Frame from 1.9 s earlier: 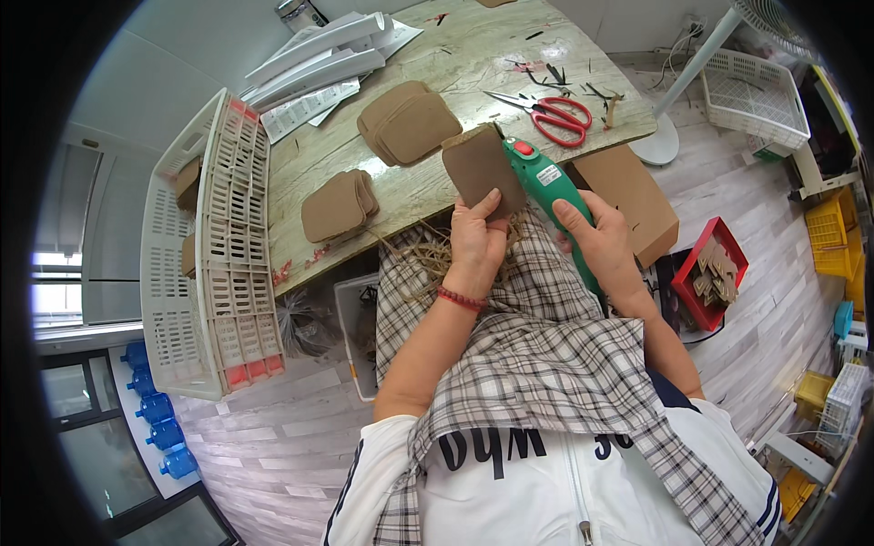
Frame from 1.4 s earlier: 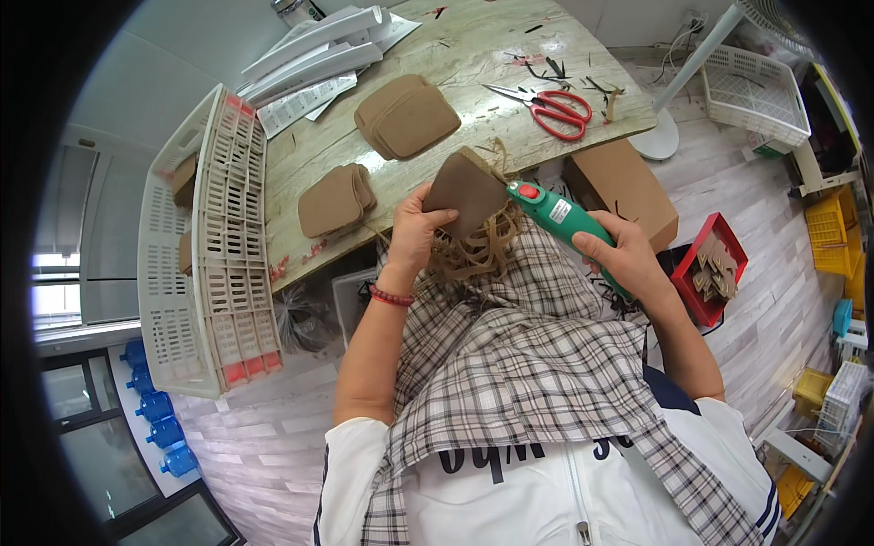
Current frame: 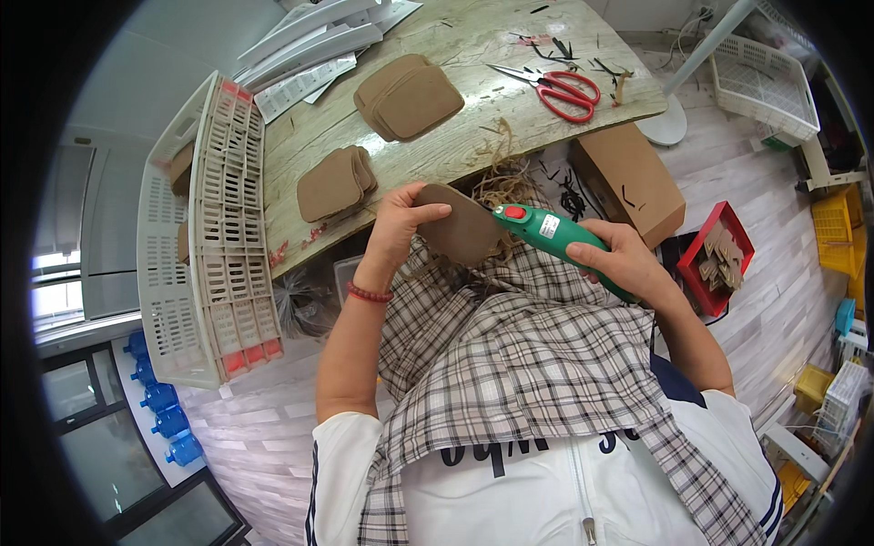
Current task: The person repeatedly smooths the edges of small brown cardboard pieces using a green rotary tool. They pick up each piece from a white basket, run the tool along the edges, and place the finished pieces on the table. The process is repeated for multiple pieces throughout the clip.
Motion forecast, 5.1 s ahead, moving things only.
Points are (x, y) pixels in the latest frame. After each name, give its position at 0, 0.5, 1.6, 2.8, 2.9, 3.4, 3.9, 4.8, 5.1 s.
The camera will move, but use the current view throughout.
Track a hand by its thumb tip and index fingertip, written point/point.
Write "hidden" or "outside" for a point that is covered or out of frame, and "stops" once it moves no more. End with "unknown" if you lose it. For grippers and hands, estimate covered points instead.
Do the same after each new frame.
green electric cutting tool: (560, 236) (543, 231) (554, 216) (544, 186) (544, 187) (549, 179) (565, 172) (566, 208) (568, 221)
brown cardboard piece: (459, 225) (475, 245) (328, 184) stops
brown cardboard piece: (418, 101) (418, 101) (418, 97) (414, 118) (417, 119) (447, 128) (471, 157) (482, 208) (450, 214)
left hand: (447, 209)/(448, 196) (468, 228)/(471, 215) (408, 120)/(386, 89) (426, 131)/(407, 120) (428, 131)/(410, 120) (465, 147)/(448, 129) (482, 176)/(471, 153) (466, 218)/(473, 196) (437, 204)/(431, 191)
right hand: (570, 250)/(568, 250) (551, 244)/(551, 243) (566, 236)/(566, 231) (549, 203)/(548, 204) (548, 204)/(546, 203) (553, 197)/(551, 197) (572, 190)/(568, 195) (574, 223)/(571, 220) (578, 233)/(574, 235)

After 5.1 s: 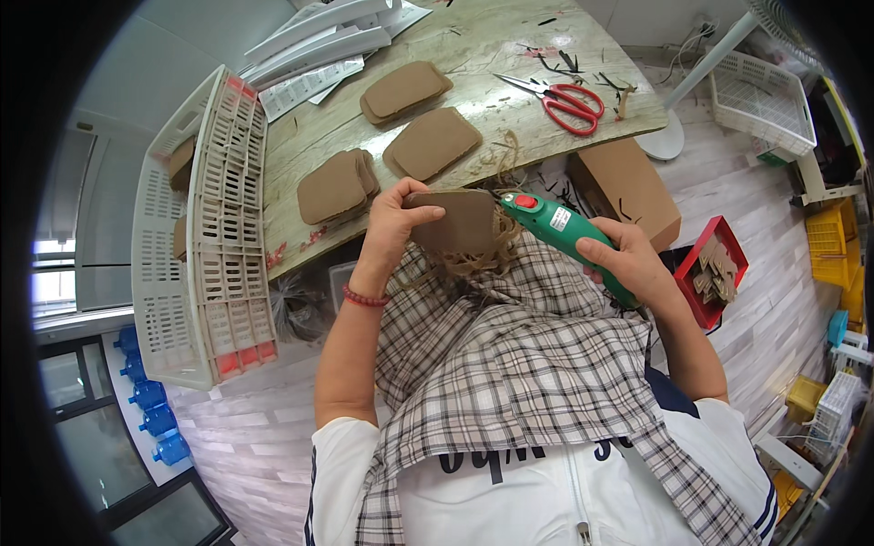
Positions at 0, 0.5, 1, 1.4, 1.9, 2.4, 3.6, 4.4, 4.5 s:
green electric cutting tool: (569, 232) (559, 244) (549, 244) (556, 207) (571, 211) (569, 200) (544, 243) stops
brown cardboard piece: (453, 221) (447, 230) (472, 250) (464, 201) (449, 138) (469, 133) (432, 238) (352, 193) (335, 186)
left hand: (440, 211)/(433, 198) (437, 213)/(432, 200) (469, 237)/(469, 216) (452, 191)/(446, 158) (459, 154)/(443, 135) (479, 146)/(464, 133) (429, 221)/(421, 181) (354, 196)/(338, 167) (320, 188)/(303, 174)
right hand: (579, 244)/(574, 245) (568, 257)/(565, 256) (558, 258)/(555, 254) (564, 220)/(559, 225) (574, 226)/(571, 222) (570, 217)/(568, 213) (551, 272)/(556, 235) (546, 272)/(548, 241) (553, 266)/(554, 239)

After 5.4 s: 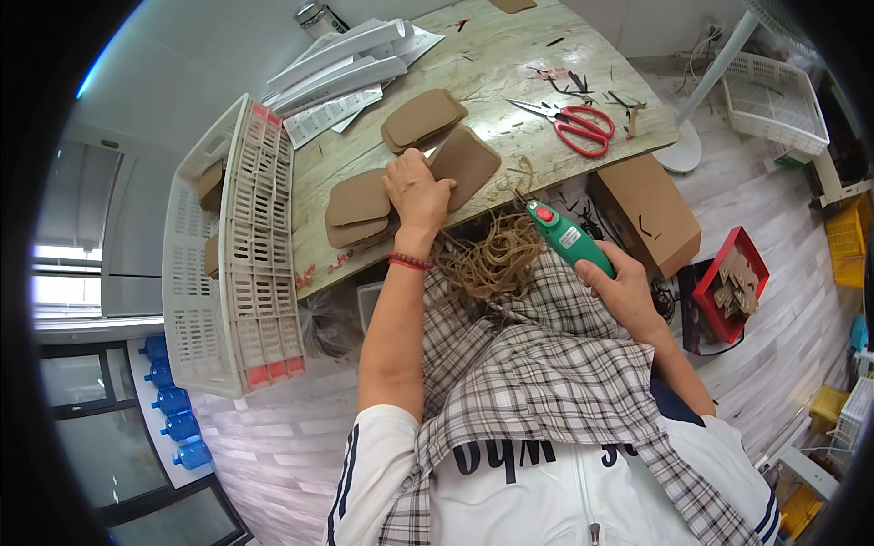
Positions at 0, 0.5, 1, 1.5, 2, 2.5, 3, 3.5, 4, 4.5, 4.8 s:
green electric cutting tool: (572, 244) (576, 226) (572, 223) (578, 211) (593, 227) (582, 247) (582, 251) (580, 260) (569, 267) (549, 244) (566, 243)
brown cardboard piece: (463, 165) (453, 148) (463, 154) (496, 179) (489, 201) (495, 228) (481, 246) (463, 242) (480, 261) (430, 236) (355, 206)
left hand: (450, 180)/(428, 166) (460, 165)/(444, 148) (470, 166)/(456, 150) (504, 193)/(491, 172) (484, 213)/(477, 191) (484, 239)/(488, 211) (469, 243)/(470, 226) (449, 227)/(448, 216) (472, 244)/(474, 232) (412, 222)/(413, 199) (363, 187)/(342, 157)
right hand: (581, 266)/(583, 256) (579, 243)/(577, 239) (576, 241)/(571, 242) (581, 230)/(577, 230) (599, 244)/(593, 242) (591, 264)/(588, 259) (591, 266)/(587, 266) (590, 273)/(585, 273) (579, 282)/(577, 275) (558, 258)/(555, 257) (577, 259)/(574, 256)

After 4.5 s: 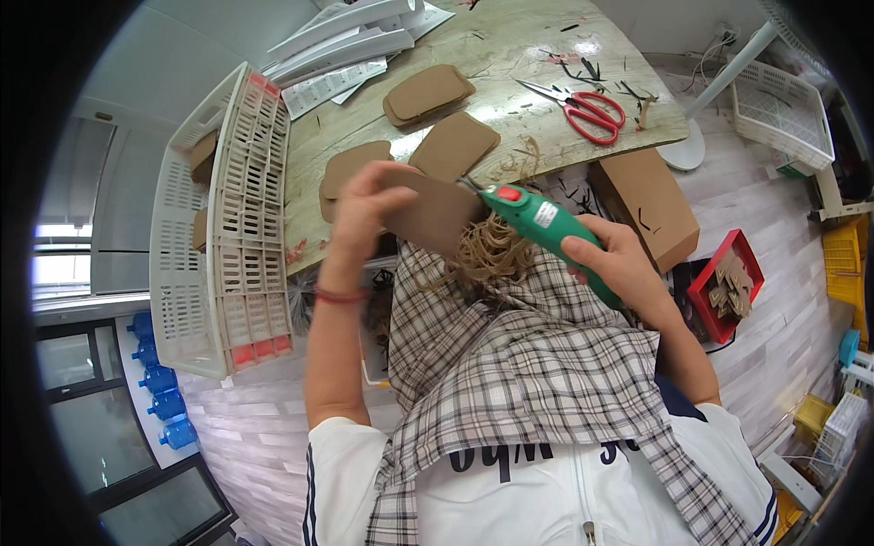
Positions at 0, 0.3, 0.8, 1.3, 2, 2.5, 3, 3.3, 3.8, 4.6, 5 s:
green electric cutting tool: (554, 228) (571, 228) (588, 228) (582, 210) (586, 204) (601, 194) (599, 233) (589, 229) (588, 249) (569, 255) (568, 237)
brown cardboard piece: (432, 212) (353, 178) (353, 178) (353, 178) (353, 178) (353, 178) (353, 178) (353, 178) (353, 178) (353, 178) hidden
brown cardboard piece: (455, 146) (455, 146) (473, 152) (466, 129) (490, 137) (509, 166) (489, 192) (506, 216) (467, 224) (494, 262) (336, 175)
left hand: (410, 198)/(413, 175) (361, 160)/(340, 129) (468, 165)/(441, 148) (471, 144)/(457, 126) (500, 154)/(484, 135) (514, 185)/(501, 159) (476, 206)/(478, 174) (491, 228)/(497, 197) (456, 215)/(453, 202) (494, 245)/(495, 230) (325, 169)/(318, 154)
right hand: (564, 243)/(559, 242) (582, 246)/(578, 242) (596, 243)/(591, 240) (586, 230)/(583, 228) (589, 221)/(584, 222) (606, 211)/(598, 214) (605, 249)/(602, 244) (595, 247)/(592, 241) (597, 263)/(591, 264) (575, 271)/(570, 262) (579, 255)/(573, 253)

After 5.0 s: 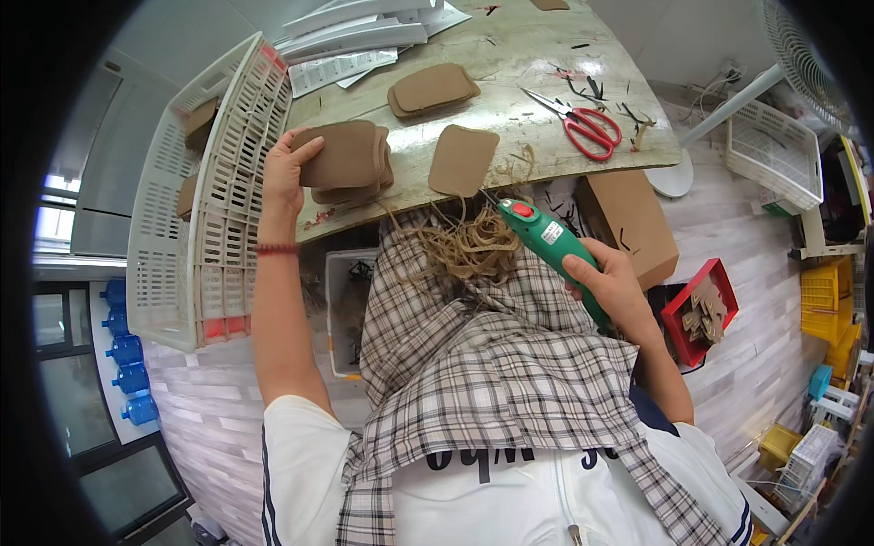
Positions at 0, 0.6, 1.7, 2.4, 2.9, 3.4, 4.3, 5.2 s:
green electric cutting tool: (557, 243) (574, 239) (577, 213) (602, 209) (592, 237) (585, 233) (570, 254) (561, 233)
brown cardboard piece: (463, 161) (469, 152) (498, 132) (516, 167) (497, 175) (503, 212) (479, 227) (441, 169)
left hand: (326, 147)/(321, 131) (464, 168)/(436, 137) (497, 148)/(493, 136) (513, 183)/(506, 160) (479, 184)/(485, 161) (485, 214)/(493, 195) (476, 211)/(479, 199) (416, 172)/(414, 159)
right hand: (566, 261)/(559, 259) (581, 256)/(577, 254) (577, 231)/(572, 230) (603, 226)/(594, 230) (596, 254)/(591, 251) (590, 250)/(584, 247) (577, 270)/(572, 267) (568, 250)/(563, 247)

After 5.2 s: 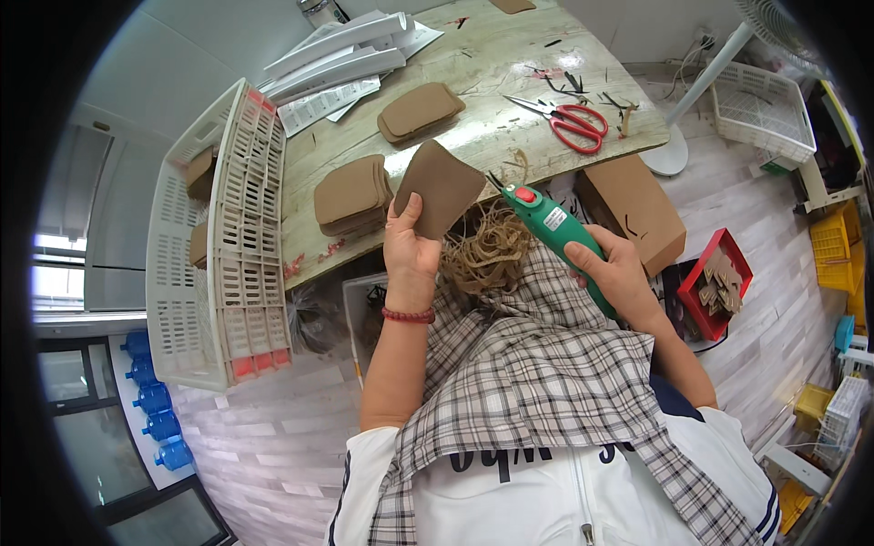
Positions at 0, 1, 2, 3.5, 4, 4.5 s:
green electric cutting tool: (561, 231) (572, 224) (579, 215) (567, 163) (585, 175) (583, 208)
brown cardboard piece: (438, 188) (346, 191) stops
brown cardboard piece: (419, 109) (419, 109) (478, 143) (486, 122) (483, 146) (489, 184)
stack of brown cardboard pieces: (421, 117) (421, 117) (488, 147) (439, 114) stops
left hand: (415, 194)/(411, 182) (324, 182)/(313, 166) (464, 163)/(440, 148) (492, 139)/(483, 124) (481, 162)/(472, 139) (475, 194)/(480, 169)
right hand: (570, 247)/(565, 244) (581, 243)/(578, 239) (585, 231)/(584, 228) (570, 179)/(568, 179) (592, 191)/(587, 196) (590, 226)/(590, 222)

